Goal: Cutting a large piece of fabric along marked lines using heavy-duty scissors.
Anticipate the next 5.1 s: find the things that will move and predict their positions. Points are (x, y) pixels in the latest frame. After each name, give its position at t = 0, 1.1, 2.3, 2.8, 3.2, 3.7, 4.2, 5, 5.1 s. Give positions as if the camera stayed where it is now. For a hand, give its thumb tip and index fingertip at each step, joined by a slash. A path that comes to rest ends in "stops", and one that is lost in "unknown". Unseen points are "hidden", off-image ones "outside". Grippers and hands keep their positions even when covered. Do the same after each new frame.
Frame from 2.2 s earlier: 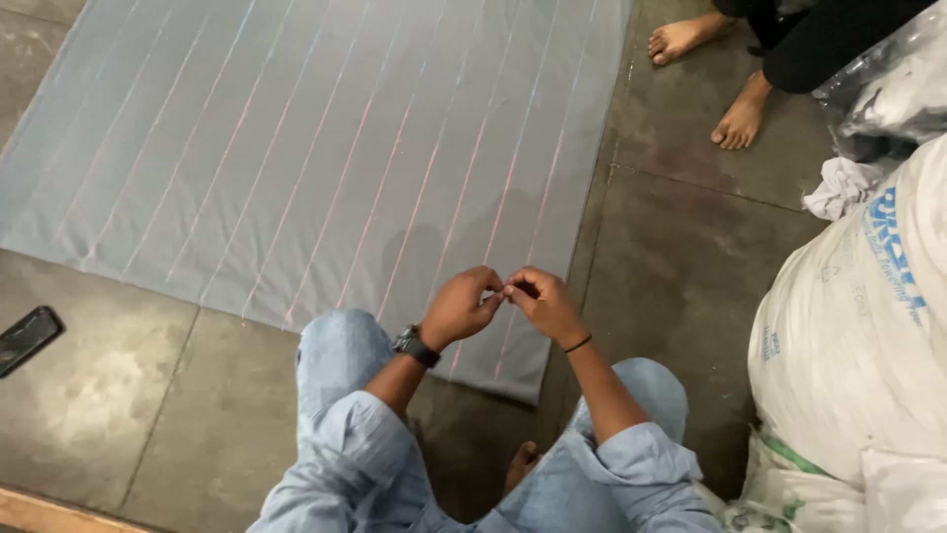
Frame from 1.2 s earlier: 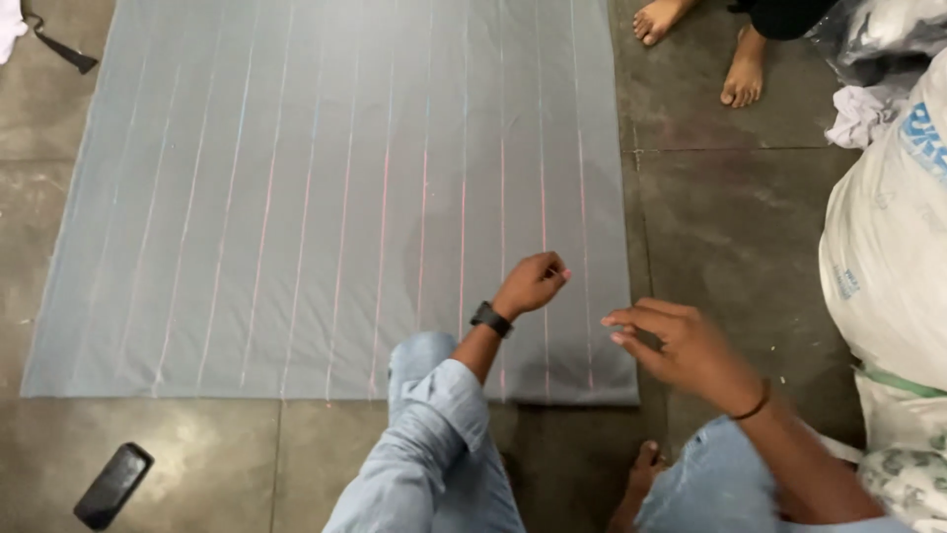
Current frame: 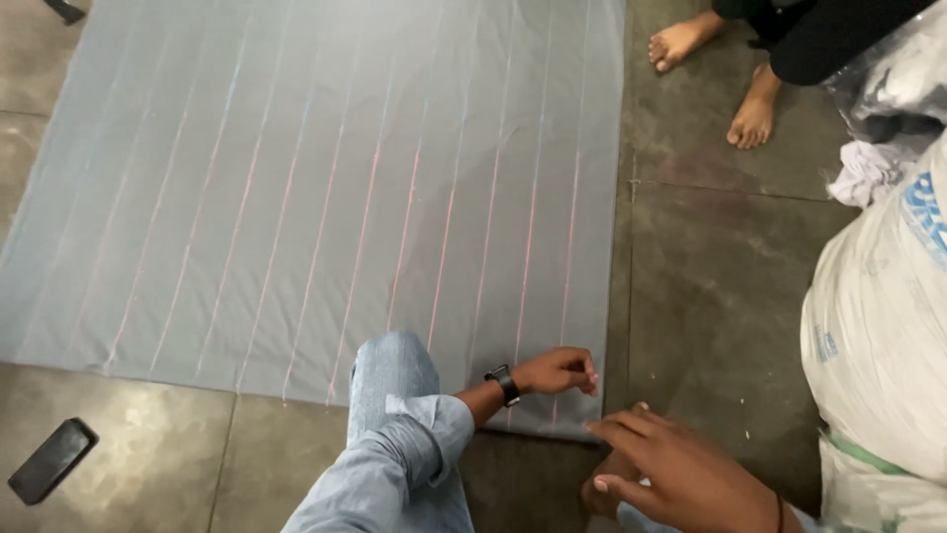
pink tailor's chalk: (593, 379) (587, 400) stops
left hand: (592, 375)/(587, 378) (585, 408)/(591, 400) (586, 401)/(594, 395) (585, 396)/(593, 392) (584, 393)/(591, 390) (587, 396)/(593, 391) stops
right hand: (602, 482)/(592, 432) (611, 504)/(596, 484) (614, 527)/(594, 473) outside/(619, 529) outside outside/(609, 517) outside/(625, 511) stops

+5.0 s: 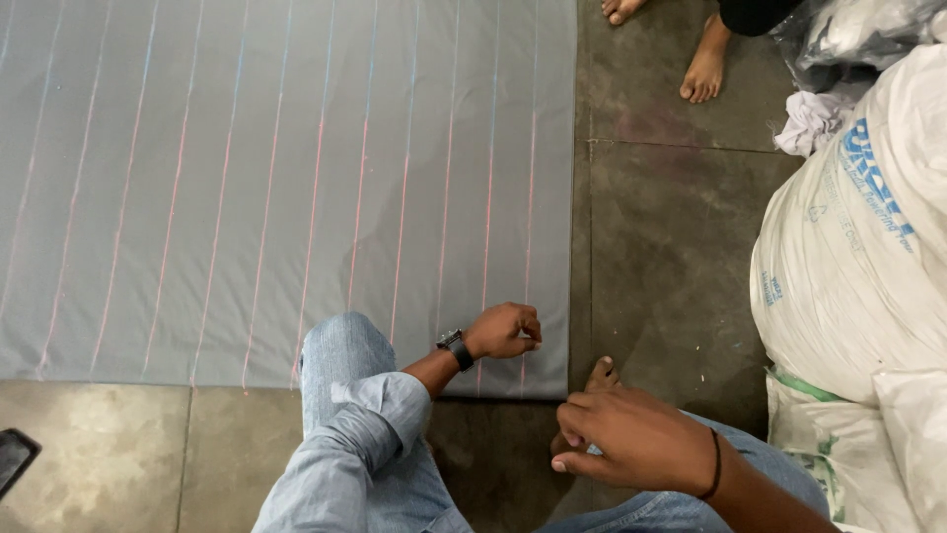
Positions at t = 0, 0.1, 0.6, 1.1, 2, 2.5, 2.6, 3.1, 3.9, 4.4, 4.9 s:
pink tailor's chalk: (534, 343) (535, 345) (538, 339) (537, 336) (544, 327) (558, 330) (562, 332) (573, 332) (434, 310) (452, 318) (450, 331)
left hand: (537, 346)/(535, 343) (537, 347)/(536, 343) (539, 341)/(539, 339) (539, 338)/(537, 334) (544, 329)/(543, 326) (557, 331)/(555, 328) (560, 334)/(559, 329) (570, 334)/(574, 332) (419, 313)/(422, 310) (435, 324)/(437, 321) (433, 336)/(433, 334)
right hand: (561, 469)/(579, 447) (560, 469)/(580, 447) (561, 466)/(590, 444) (562, 462)/(591, 444) (560, 467)/(583, 447) (564, 470)/(576, 453) (565, 469)/(575, 452) (562, 428)/(579, 402) (430, 314)/(428, 306) (445, 318)/(447, 317) (442, 331)/(444, 329)

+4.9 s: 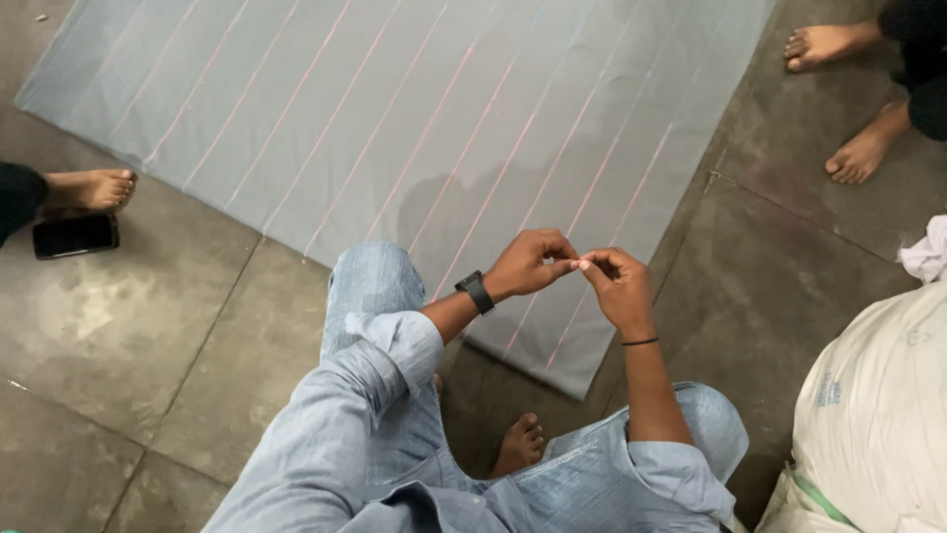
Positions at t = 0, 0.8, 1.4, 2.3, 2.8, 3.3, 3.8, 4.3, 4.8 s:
pink tailor's chalk: (580, 264) (562, 256) (472, 253) hidden hidden hidden (260, 284) stops
large brass-handled scissors: hidden hidden hidden (482, 265) (523, 429) (568, 331) (529, 277) (591, 339) (398, 421)
left hand: (577, 264)/(574, 261) (557, 259)/(555, 256) (457, 263)/(466, 268) (291, 323)/(284, 326) (300, 273)/(298, 267) (590, 332)/(578, 349) (523, 255)/(532, 285) (418, 373)/(431, 360) (375, 356)/(395, 348)
right hand: (582, 262)/(583, 261) (566, 255)/(564, 255) (481, 253)/(479, 255) (514, 301)/(529, 302) (580, 475)/(578, 459) (645, 363)/(662, 334) (523, 324)/(516, 329) (563, 365)/(555, 382) (368, 460)/(360, 479)

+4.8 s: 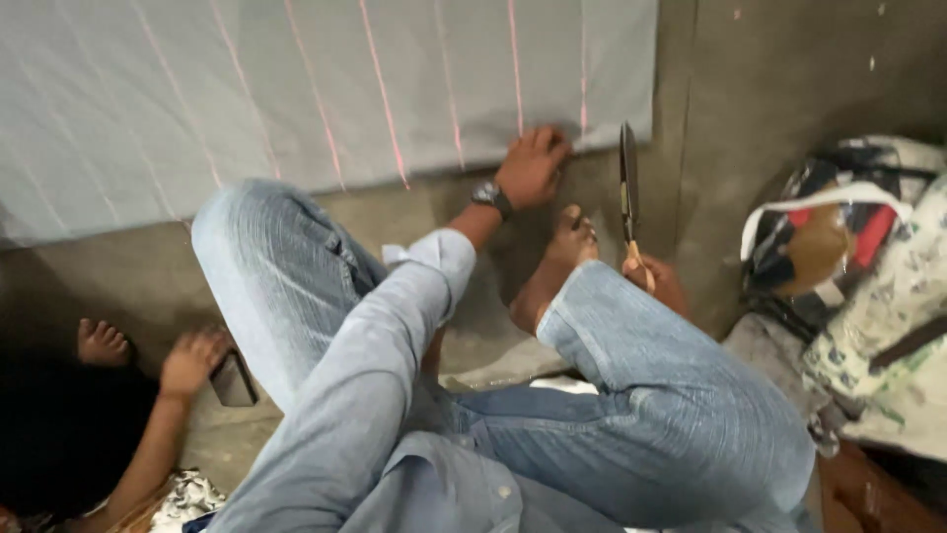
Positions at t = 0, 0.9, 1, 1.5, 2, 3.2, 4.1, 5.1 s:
large brass-handled scissors: (629, 215) (653, 214) (635, 208) (647, 185) (631, 200) (621, 173) (618, 170) (622, 162)
grey fabric with chalk lines: (326, 92) (326, 92) (326, 92) (326, 92) (326, 92) (450, 97) stops
left hand: (554, 173)/(567, 150) (604, 157)/(599, 133) (615, 162)/(615, 135) (602, 131)/(590, 114) (597, 156)/(595, 167) (611, 155)/(597, 176) stops
right hand: (629, 265)/(628, 283) (619, 262)/(612, 269) (617, 265)/(610, 271) (625, 287)/(612, 290) (633, 248)/(612, 257) (625, 220)/(612, 238) (615, 215)/(609, 233) (615, 209)/(614, 227)

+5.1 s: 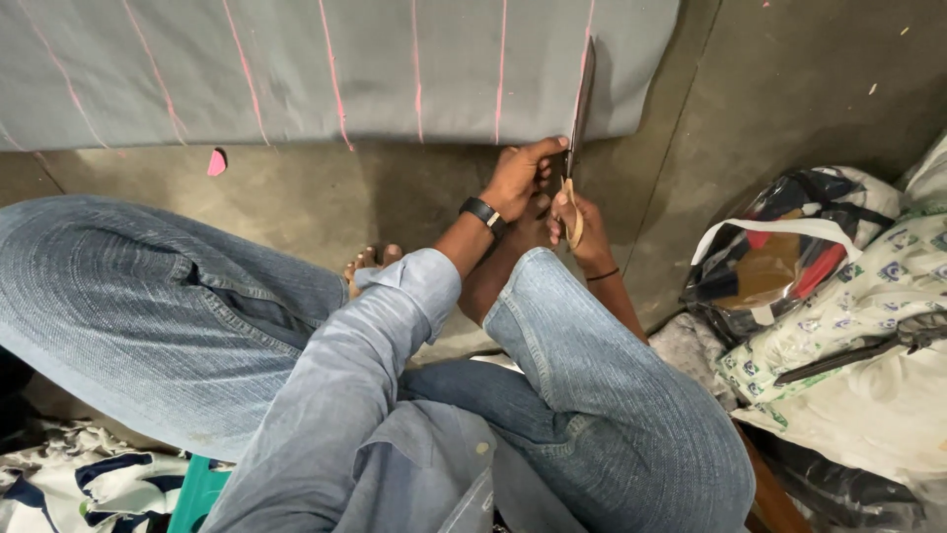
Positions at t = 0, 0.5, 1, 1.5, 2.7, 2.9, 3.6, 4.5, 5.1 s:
large brass-handled scissors: (576, 144) (578, 138) (578, 131) (577, 136) (584, 102) (584, 99) (596, 77) (611, 39) (621, 5)
grey fabric with chalk lines: (333, 71) (336, 71) (332, 65) (332, 64) (331, 63) (329, 53) (331, 45) (341, 27) (345, 15)
left hand: (562, 140)/(543, 160) (564, 144)/(549, 163) (543, 189)/(558, 144) (566, 182)/(563, 145) (562, 184)/(569, 152) (565, 187)/(572, 154) (567, 187)/(571, 157) (581, 180)/(576, 160) (579, 182)/(587, 143)
right hand: (559, 196)/(556, 214) (560, 190)/(558, 209) (572, 188)/(561, 207) (569, 191)/(559, 213) (572, 160)/(564, 181) (571, 156)/(566, 181) (585, 133)/(576, 160) (598, 94)/(586, 127) (619, 60)/(597, 95)

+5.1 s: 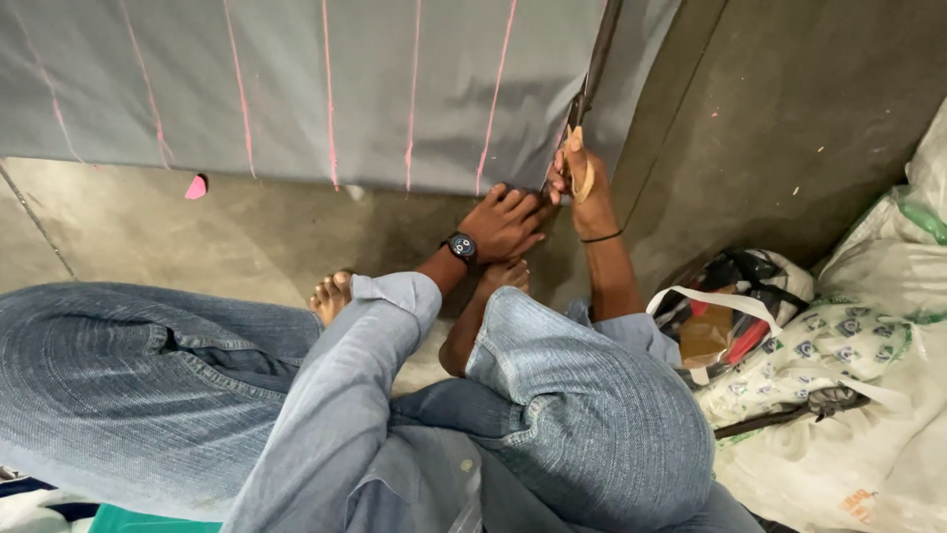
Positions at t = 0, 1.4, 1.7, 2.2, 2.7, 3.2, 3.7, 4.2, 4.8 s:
large brass-handled scissors: (584, 96) (598, 48) (603, 32) (605, 16) outside outside outside outside outside
grey fabric with chalk lines: (333, 92) (337, 82) (336, 81) (335, 74) (327, 50) (324, 38) stops
right hand: (580, 144)/(560, 168) (588, 88)/(574, 122) (603, 63)/(586, 97) (602, 49)/(585, 88) (603, 32)/(587, 77) outside/(598, 47) outside/(606, 27) outside/(620, 4) outside

